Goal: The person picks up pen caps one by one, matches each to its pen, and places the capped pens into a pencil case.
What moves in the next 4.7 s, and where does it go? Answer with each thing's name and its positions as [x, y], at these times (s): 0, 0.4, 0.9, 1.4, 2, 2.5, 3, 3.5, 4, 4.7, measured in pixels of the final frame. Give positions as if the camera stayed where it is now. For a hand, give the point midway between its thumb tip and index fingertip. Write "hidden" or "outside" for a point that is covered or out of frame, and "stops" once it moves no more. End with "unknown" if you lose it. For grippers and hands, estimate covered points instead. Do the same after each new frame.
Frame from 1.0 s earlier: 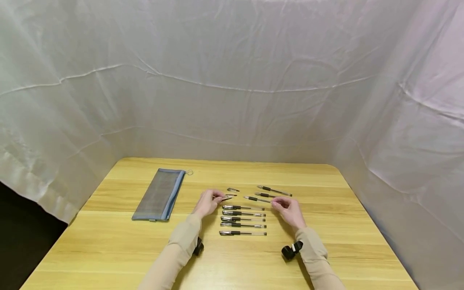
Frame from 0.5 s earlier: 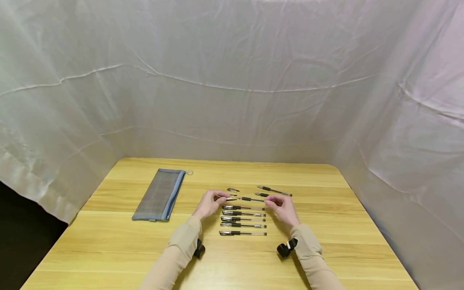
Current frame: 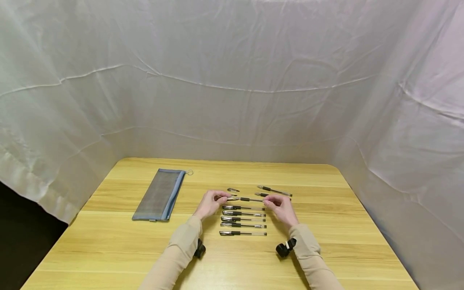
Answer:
left hand: [230, 198] [232, 198] [233, 198] [233, 198] [233, 197] [234, 196] [230, 198] [229, 200] [228, 201] [221, 196]

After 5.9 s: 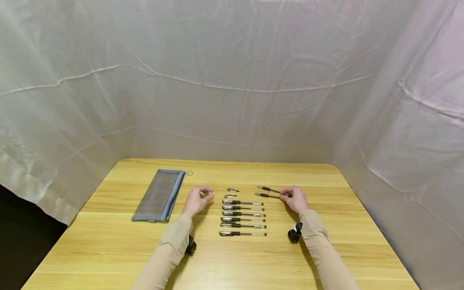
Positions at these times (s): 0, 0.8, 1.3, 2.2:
left hand: [215, 193] [215, 194] [216, 194] [231, 195]
right hand: [282, 195] [281, 198] [280, 198] [277, 204]

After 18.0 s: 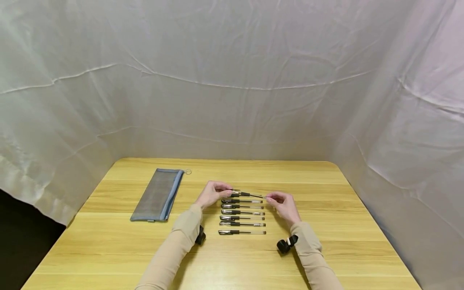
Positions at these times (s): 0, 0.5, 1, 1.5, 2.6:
black gel pen: [254, 195] [255, 194] [252, 195] [251, 195] [244, 188]
right hand: [268, 198] [269, 197] [267, 197] [265, 196] [260, 188]

